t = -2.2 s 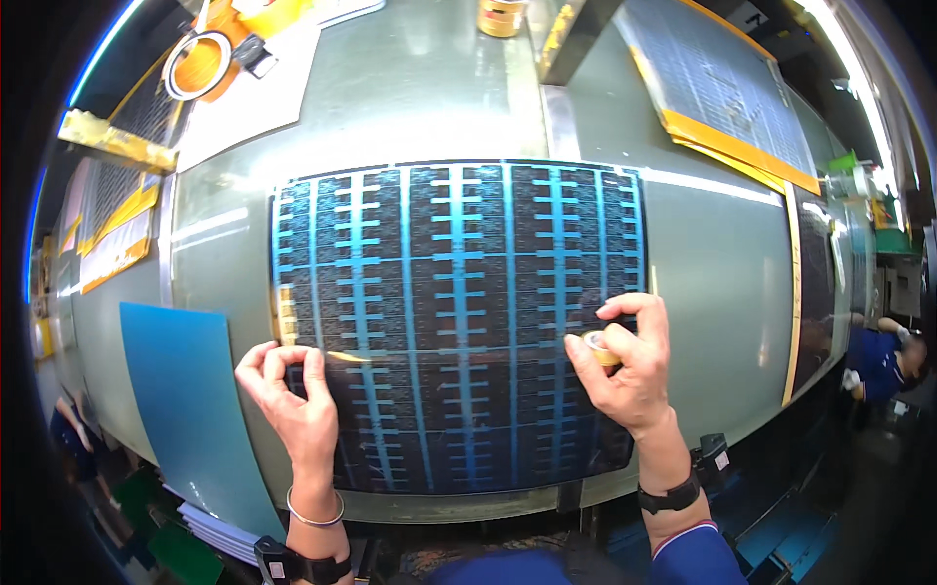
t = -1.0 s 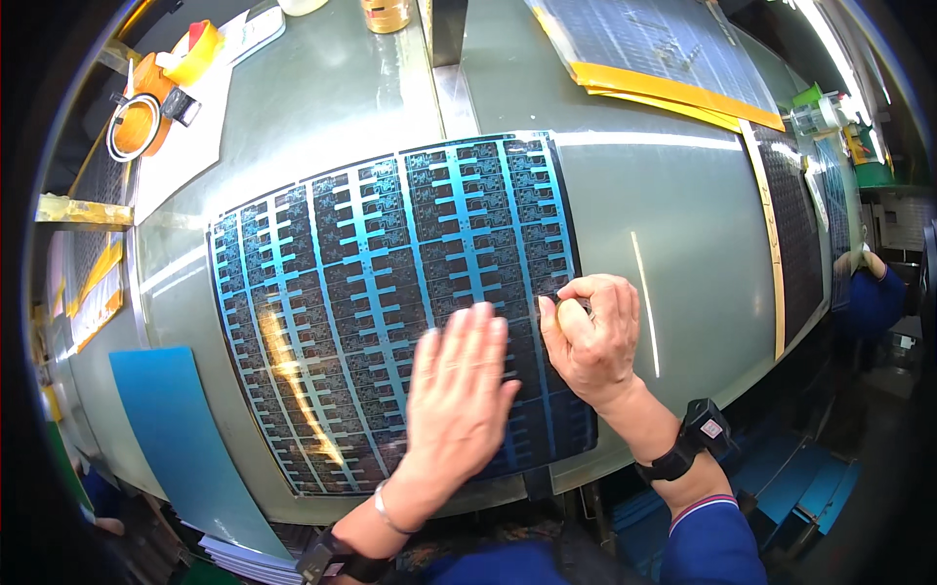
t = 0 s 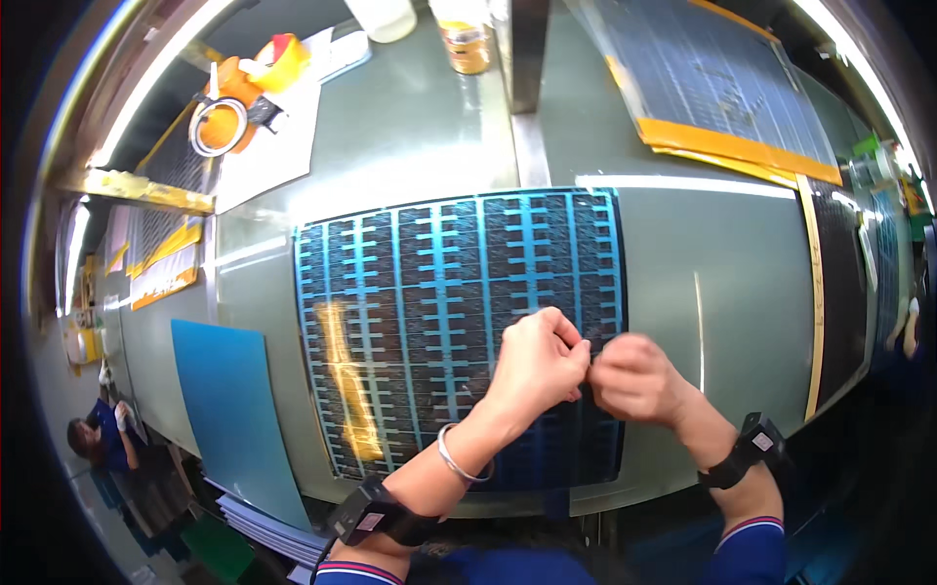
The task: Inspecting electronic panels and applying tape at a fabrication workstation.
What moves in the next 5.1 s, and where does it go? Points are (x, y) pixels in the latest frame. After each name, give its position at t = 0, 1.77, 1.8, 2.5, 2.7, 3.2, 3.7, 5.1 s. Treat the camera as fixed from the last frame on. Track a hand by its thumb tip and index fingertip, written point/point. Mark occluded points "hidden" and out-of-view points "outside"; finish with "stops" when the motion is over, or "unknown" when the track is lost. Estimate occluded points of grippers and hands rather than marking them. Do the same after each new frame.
blue panel with taped circuit film: (461, 333) (461, 333) (461, 333) (461, 333) (461, 333) (434, 431) (426, 346) hidden
left hand: (588, 340)/(576, 349) (367, 429)/(335, 393) (360, 432)/(331, 398) (337, 399)/(342, 405) (339, 397)/(336, 398) (326, 471)/(335, 472) (243, 510)/(252, 499) (323, 531)/(317, 524)
right hand: (600, 391)/(607, 390) (548, 411)/(564, 375) (590, 409)/(612, 377) (577, 452)/(603, 414) (566, 462)/(602, 419) (588, 498)/(589, 487) (711, 429)/(720, 408) (448, 526)/(440, 513)

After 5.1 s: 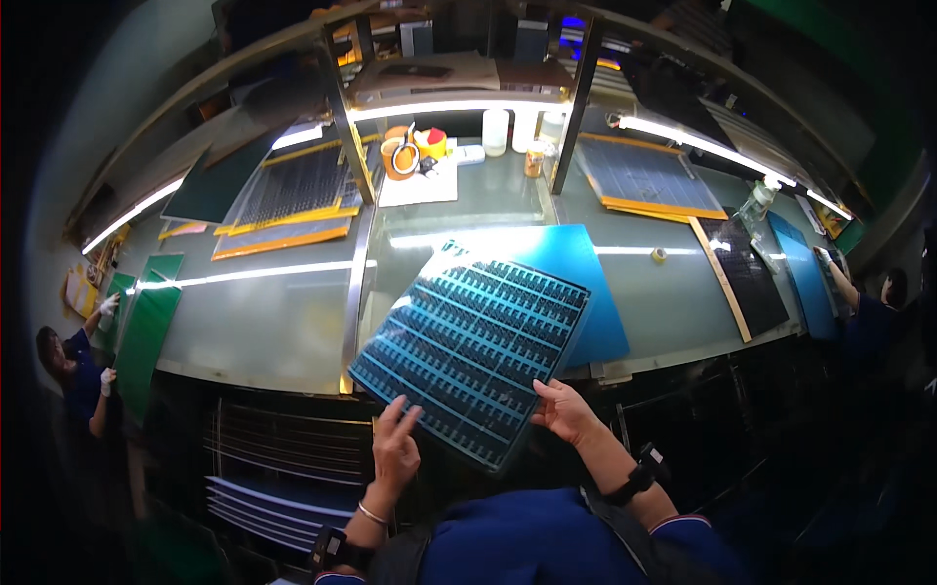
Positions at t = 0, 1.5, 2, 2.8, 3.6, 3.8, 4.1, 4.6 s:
plain blue panel: (471, 348) (486, 347) (480, 346) (472, 329) (470, 324) (467, 326) (469, 328) (464, 334)
transparent film with black circuit pattern: (471, 348) (482, 329) (492, 305) (496, 294) (496, 292) (492, 291) (489, 294) (484, 309)
left hand: (405, 432)/(410, 413) (444, 416)/(428, 375) (414, 382)/(410, 352) (378, 347)/(376, 345) (359, 336)/(370, 335) (358, 335)/(370, 333) (362, 343)/(371, 341) (431, 393)/(407, 368)
right hand: (535, 379)/(526, 377) (540, 353)/(536, 335) (590, 298)/(565, 293) (588, 317)/(580, 309) (592, 306)/(580, 301) (592, 305)/(580, 301) (592, 312)/(582, 308) (575, 362)/(572, 345)

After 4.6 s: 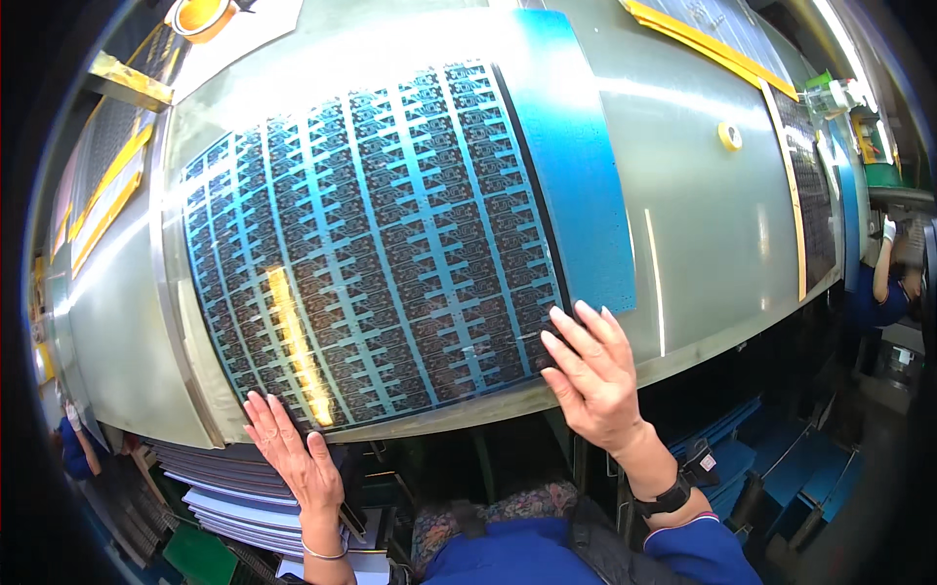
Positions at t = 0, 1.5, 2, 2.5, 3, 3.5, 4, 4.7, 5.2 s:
plain blue panel: (366, 256) (370, 193) (345, 185) (356, 243) (348, 256) (338, 261) (311, 318) (336, 280) (378, 281)
transparent film with black circuit pattern: (366, 256) (370, 193) (345, 185) (356, 243) (348, 256) (338, 261) (311, 318) (336, 280) (345, 279)
left hand: (312, 432)/(268, 394) (231, 210)/(195, 181) (238, 208)/(199, 180) (335, 465)/(303, 437) (287, 446)/(301, 448) (281, 438)/(304, 453) (281, 468)/(312, 477) (340, 463)/(311, 457) (376, 419)/(378, 402)
right hand: (556, 366)/(553, 335) (509, 213)/(503, 169) (469, 138)/(473, 82) (541, 318)/(537, 240) (544, 388)/(551, 322) (548, 412)/(556, 369) (423, 419)/(391, 396) (408, 405)/(376, 387) (404, 362)/(406, 339)

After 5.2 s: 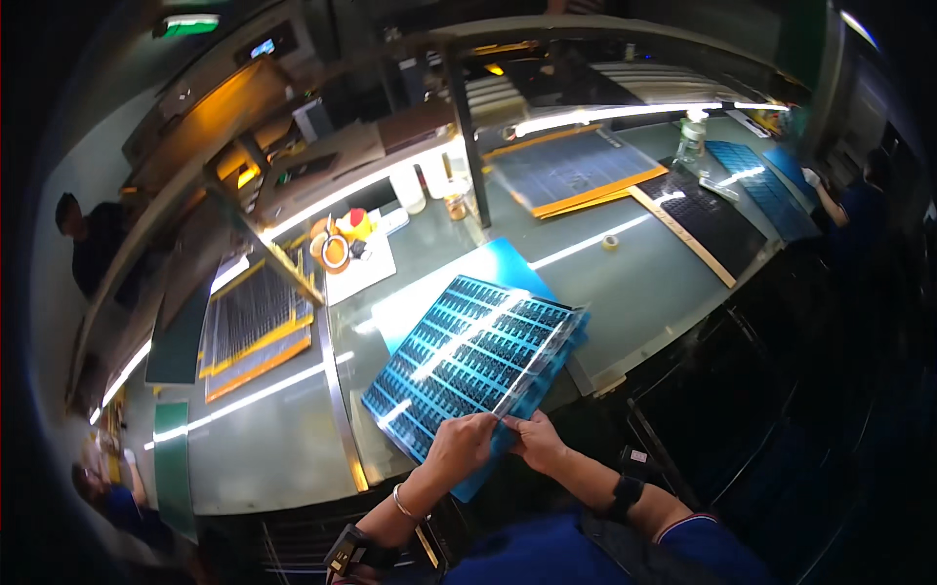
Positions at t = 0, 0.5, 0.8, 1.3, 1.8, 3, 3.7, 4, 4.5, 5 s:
plain blue panel: (480, 373) (583, 371) (768, 355) (875, 466) (848, 479) (837, 467) hidden hidden hidden hidden
transparent film with black circuit pattern: (466, 363) (479, 354) (447, 331) (505, 359) (520, 371) (501, 380) (350, 349) (514, 371) (523, 389) (478, 328)
left hand: (493, 425)/(493, 422) (405, 376)/(416, 363) (362, 367)/(370, 368) (424, 354)/(425, 351) (461, 342)/(456, 335) (411, 353)/(399, 335) (319, 433)/(306, 405) (503, 486)/(510, 466) (455, 489)/(469, 492) (431, 412)/(406, 384)
right hand: (504, 416)/(503, 406) (622, 402)/(619, 380) (800, 425)/(802, 408) (870, 504)/(883, 486) (843, 505)/(854, 490) (842, 479)/(849, 464) (826, 419)/(830, 399) (681, 394)/(655, 410) (644, 359)/(640, 373) (583, 299)/(581, 297)

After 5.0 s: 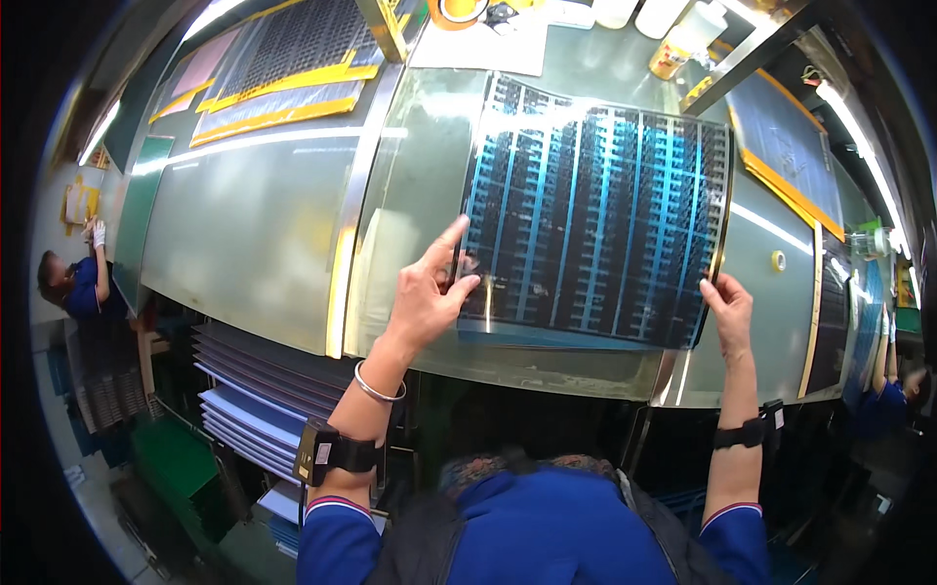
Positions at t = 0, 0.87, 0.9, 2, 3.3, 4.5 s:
left hand: (470, 284)/(461, 228) (463, 338)/(487, 297) (463, 338)/(487, 297) (448, 351)/(471, 310) (498, 145)/(488, 117) (491, 143)/(482, 114)
right hand: (704, 285)/(703, 277) (708, 278)/(710, 264) (708, 278)/(710, 265) (691, 172)/(691, 157) (671, 179)/(694, 159) (635, 352)/(633, 293)

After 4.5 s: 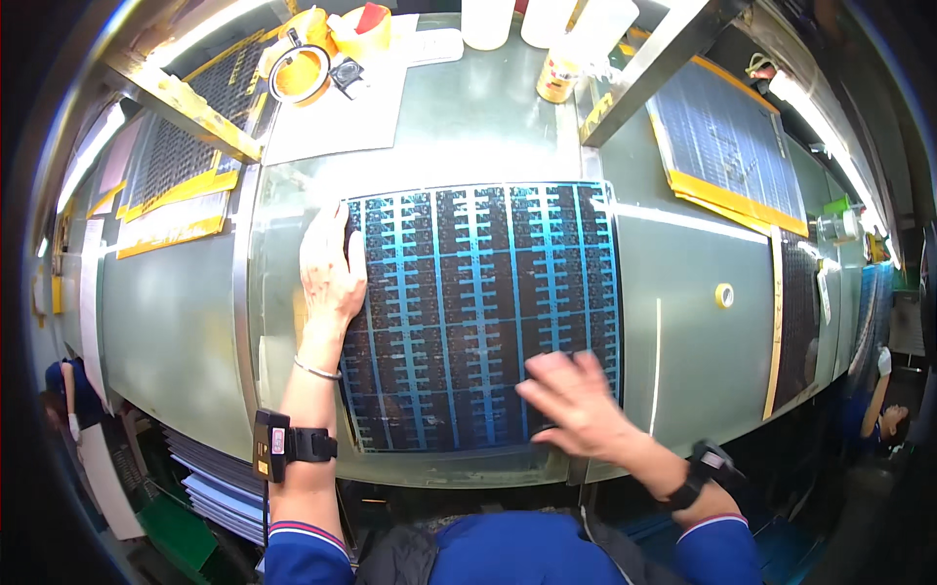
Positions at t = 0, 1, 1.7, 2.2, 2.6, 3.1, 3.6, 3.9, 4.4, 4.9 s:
small yellowish tape roll: (723, 295) (723, 295) (723, 295) (723, 295) (723, 295) (723, 295) (648, 252) (500, 132) (481, 60) (481, 60)
plain blue panel: (480, 314) (480, 314) (477, 386) (508, 465) hidden hidden hidden hidden hidden hidden
transparent film with black circuit pattern: (480, 314) (480, 314) (476, 399) (515, 496) hidden hidden hidden hidden hidden hidden
left hand: (348, 237)/(332, 205) (399, 448)/(360, 408) (371, 474)/(350, 443) (277, 528)/(258, 526) (225, 542)/(215, 538) (289, 521)/(278, 513) (326, 507)/(320, 498) (317, 501)/(304, 488) (55, 341)/(68, 318) (95, 349)/(90, 335)
right hand: (544, 434)/(530, 379) (573, 412)/(612, 377) (569, 486)/(574, 462) (668, 519)/(666, 513) unknown

